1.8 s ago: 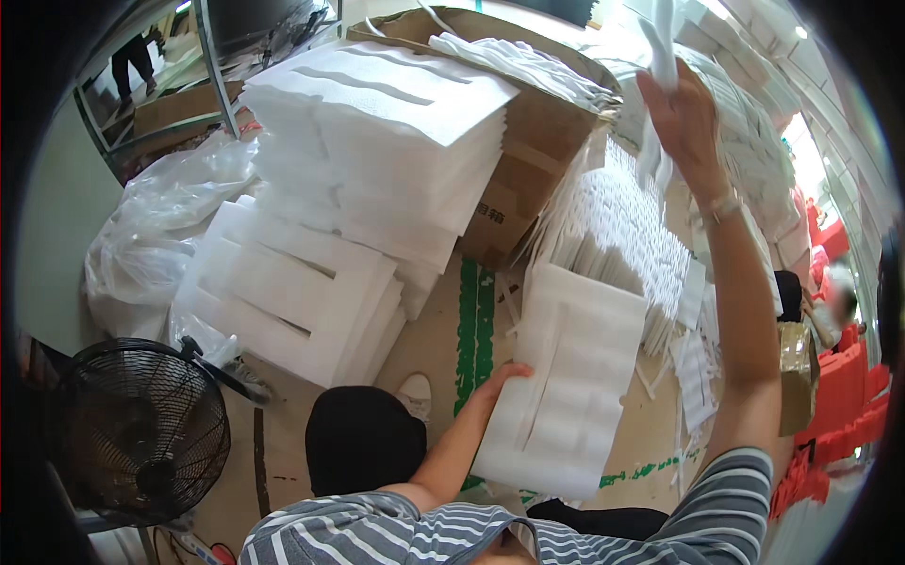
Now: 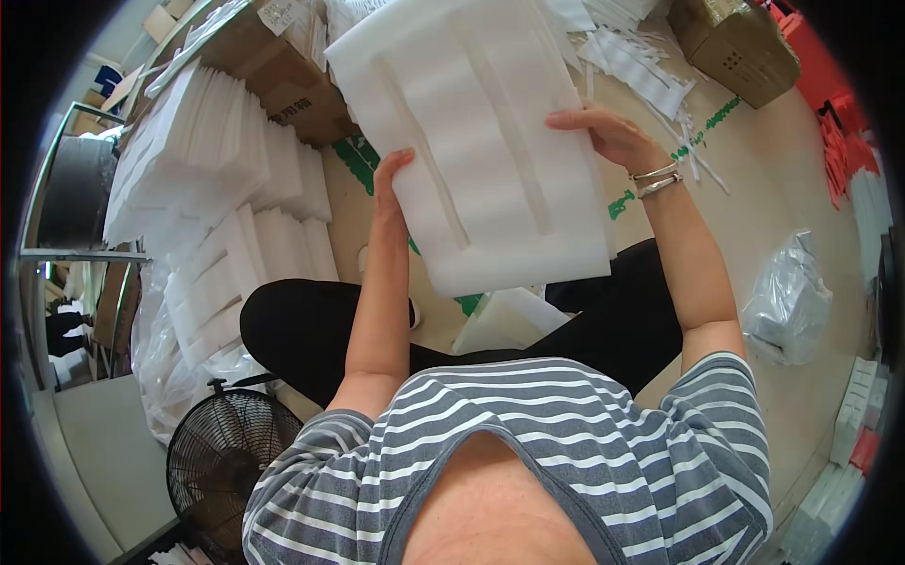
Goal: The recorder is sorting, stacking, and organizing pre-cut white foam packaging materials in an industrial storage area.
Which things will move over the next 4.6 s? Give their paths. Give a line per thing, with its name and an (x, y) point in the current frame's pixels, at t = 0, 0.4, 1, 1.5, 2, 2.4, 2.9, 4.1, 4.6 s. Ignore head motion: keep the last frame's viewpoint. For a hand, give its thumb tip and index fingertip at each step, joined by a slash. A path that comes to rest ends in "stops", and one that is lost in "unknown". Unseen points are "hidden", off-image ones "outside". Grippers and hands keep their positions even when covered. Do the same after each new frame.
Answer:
stack of slotted white foam sheets: (478, 138) (446, 148) (489, 159) (480, 192) (462, 179) (447, 129) (462, 122) (469, 135) (481, 141)
left hand: (406, 154)/(419, 153) (393, 183)/(415, 161) (468, 161)/(480, 73) (456, 186)/(449, 146) (441, 183)/(421, 149) (399, 125)/(396, 126) (392, 129)/(401, 128) (394, 140)/(405, 135) (398, 138)/(414, 136)
right hand: (549, 113)/(535, 115) (506, 148)/(503, 99) (513, 156)/(496, 104) (494, 176)/(472, 130) (519, 96)/(511, 90) (561, 97)/(581, 77) (535, 94)/(523, 99) (524, 79)/(527, 88) (519, 71)/(538, 65)

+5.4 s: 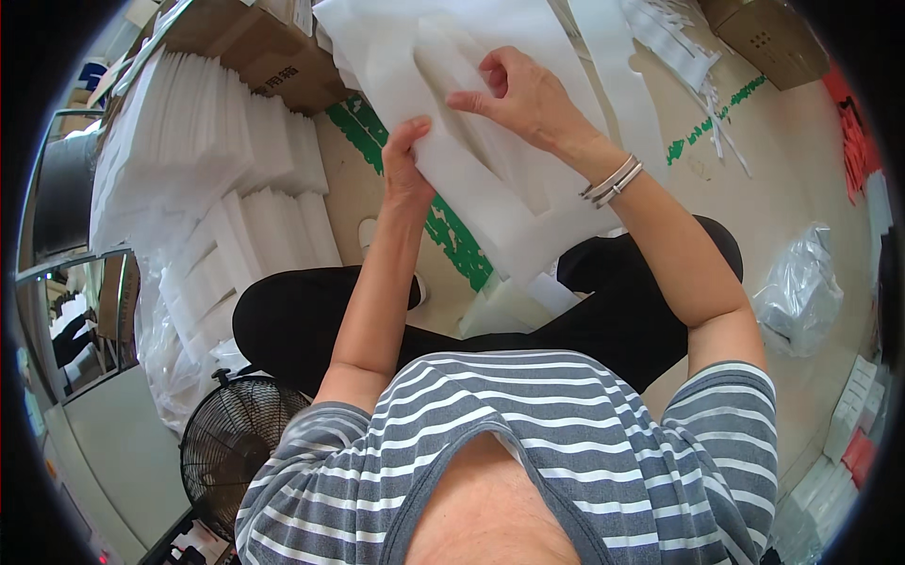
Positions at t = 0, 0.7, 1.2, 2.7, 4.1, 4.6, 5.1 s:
stack of slotted white foam sheets: (509, 134) (505, 124) (513, 149) (456, 101) (439, 160) (429, 181) (398, 169)
bundle of white foam strips: (467, 92) (471, 98) (489, 98) (130, 46) hidden hidden hidden
bundle of white foam strips: hidden hidden hidden hidden (474, 128) (515, 107) (631, 14)
left hand: (419, 122)/(433, 113) (424, 122)/(430, 108) (418, 126)/(441, 100) (461, 121)/(432, 107) (449, 203)/(463, 205) (422, 225)/(432, 231) (376, 197)/(394, 160)
right hand: (459, 96)/(490, 72) (473, 132)/(491, 104) (473, 122)/(474, 107) unknown

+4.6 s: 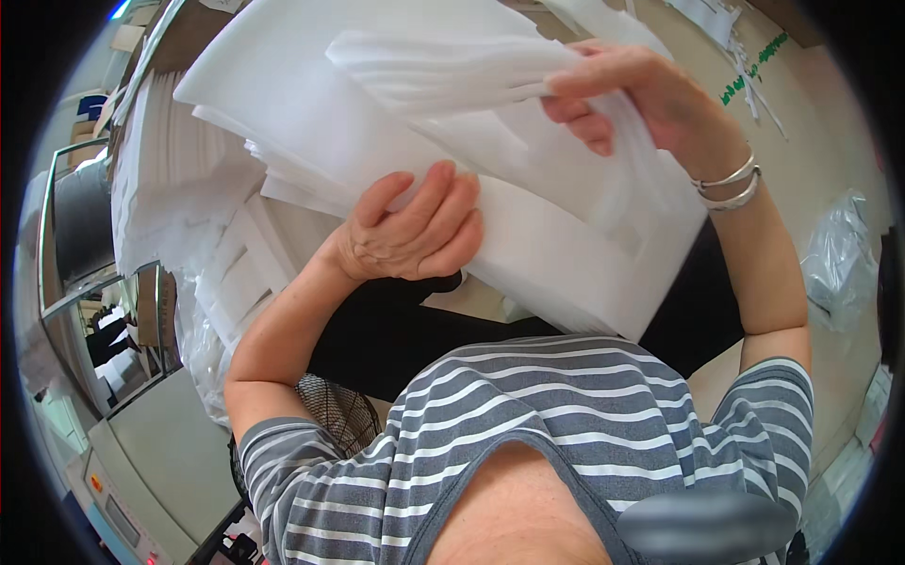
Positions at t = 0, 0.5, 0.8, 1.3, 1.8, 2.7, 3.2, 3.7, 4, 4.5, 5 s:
stack of slotted white foam sheets: (460, 162) (424, 151) (405, 148) (399, 135) (378, 58) (480, 90) (528, 120) (541, 111) (497, 131) (453, 103) (463, 98)
bundle of white foam strips: (544, 73) outside hidden (141, 68) hidden hidden hidden hidden hidden hidden hidden
thin white foam strip: hidden hidden hidden hidden hidden hidden (466, 69) (480, 49) (551, 8) hidden hidden
left hand: (457, 210)/(468, 218) (405, 182)/(418, 143) (432, 161)/(434, 99) (456, 137)/(446, 85) (299, 76)/(309, 44) (383, 32)/(397, 41) (355, 53)/(400, 45) (365, 50)/(414, 39) (361, 59)/(395, 60) (300, 72)/(338, 54) (298, 71)/(334, 66)
right hand: (560, 95)/(543, 104) outside unknown

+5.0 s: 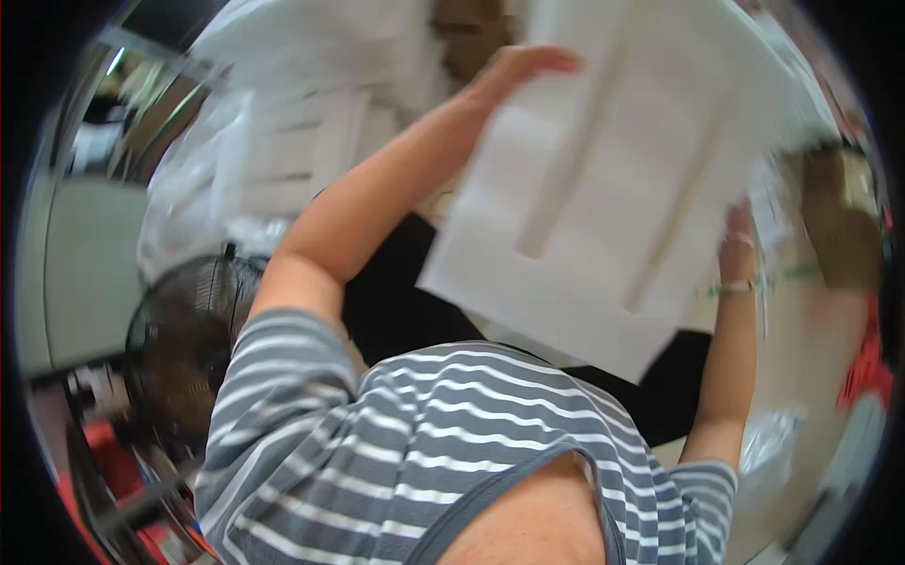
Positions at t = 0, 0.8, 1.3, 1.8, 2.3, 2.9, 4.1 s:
stack of slotted white foam sheets: (622, 169) (532, 113) (229, 149) (273, 126) (270, 125) (277, 121) (255, 129)
thin white foam strip: hidden hidden (730, 185) (730, 196) (720, 208) (715, 215) outside
left hand: (555, 59)/(563, 77) (322, 56)/(362, 51) (185, 213)/(195, 188) (226, 169)/(239, 172) (199, 205)/(213, 215) (227, 197)/(256, 179) (448, 249)/(462, 181)
right hand: (718, 156)/(700, 157) (728, 115)/(686, 95) (743, 141)/(714, 128) (731, 151)/(708, 144) (715, 148)/(699, 145) (707, 149)/(695, 149) outside

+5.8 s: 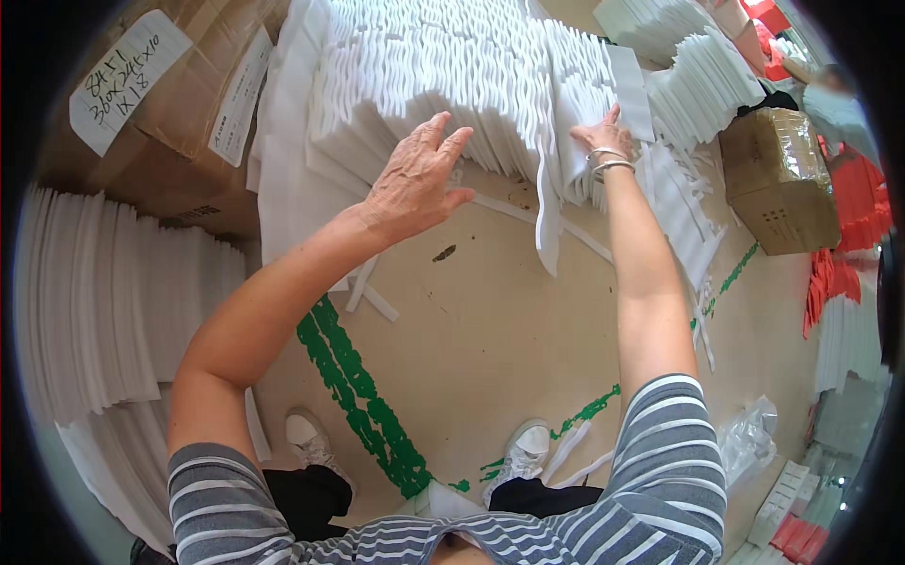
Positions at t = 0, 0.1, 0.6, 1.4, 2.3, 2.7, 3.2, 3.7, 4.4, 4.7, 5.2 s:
stack of slotted white foam sheets: (587, 120) (593, 123) (646, 177) (510, 437) (494, 355) (500, 340) (546, 390) (500, 485) (467, 498) (491, 499) (502, 513)
left hand: (464, 186)/(466, 126) (466, 189)/(476, 127) (565, 271)/(545, 211) (390, 421)/(420, 384) (417, 426)/(413, 372) (423, 403)/(414, 333) (471, 470)/(462, 381) (467, 491)/(439, 426) (474, 531)/(413, 481) (450, 527)/(415, 468) (418, 532)/(435, 469)
right hand: (572, 134)/(617, 108) (590, 141)/(625, 115) (680, 237)/(710, 199) (599, 511)/(625, 459) (525, 421)/(535, 383) (529, 400)/(535, 376) (606, 406)/(606, 378) (583, 502)/(627, 470) (471, 521)/(502, 497) (469, 531)/(505, 488) (471, 551)/(517, 475)

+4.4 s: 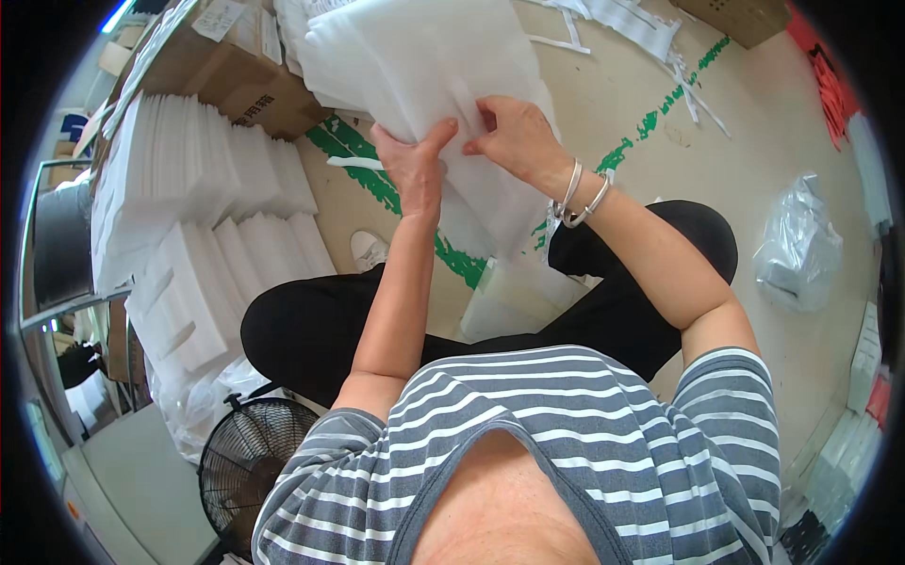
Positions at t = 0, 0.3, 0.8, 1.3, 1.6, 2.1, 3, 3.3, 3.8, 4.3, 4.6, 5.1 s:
stack of slotted white foam sheets: (445, 106) (467, 108) (485, 125) (510, 139) (513, 145) (466, 125) (424, 120) (428, 100) (523, 179) (475, 131) (445, 116) (459, 120)
bundle of white foam strips: (467, 113) (463, 108) (460, 106) (474, 108) (502, 115) (498, 55) (101, 105) hidden hidden hidden hidden hidden
long white foam edge strip: hidden hidden hidden hidden (610, 255) (576, 251) (486, 72) (446, 16) (438, 90) outside hidden hidden
left hand: (456, 121)/(408, 113) (437, 123)/(409, 109) (416, 137)/(425, 111) (431, 140)/(442, 116) (435, 142)/(442, 123) (391, 127)/(374, 128) (424, 134)/(394, 125) (444, 123)/(405, 100) (569, 172)/(580, 140) (464, 133)/(433, 106) (359, 112)/(369, 104) (372, 119)/(380, 117)
right hand: (469, 147)/(485, 120) (465, 145)/(483, 114) (464, 145)/(481, 93) (477, 141)/(477, 129) (491, 132)/(494, 128) (500, 73)/(479, 66) (118, 102)/(99, 74) (121, 101)/(104, 107) (442, 106)/(467, 87) unknown

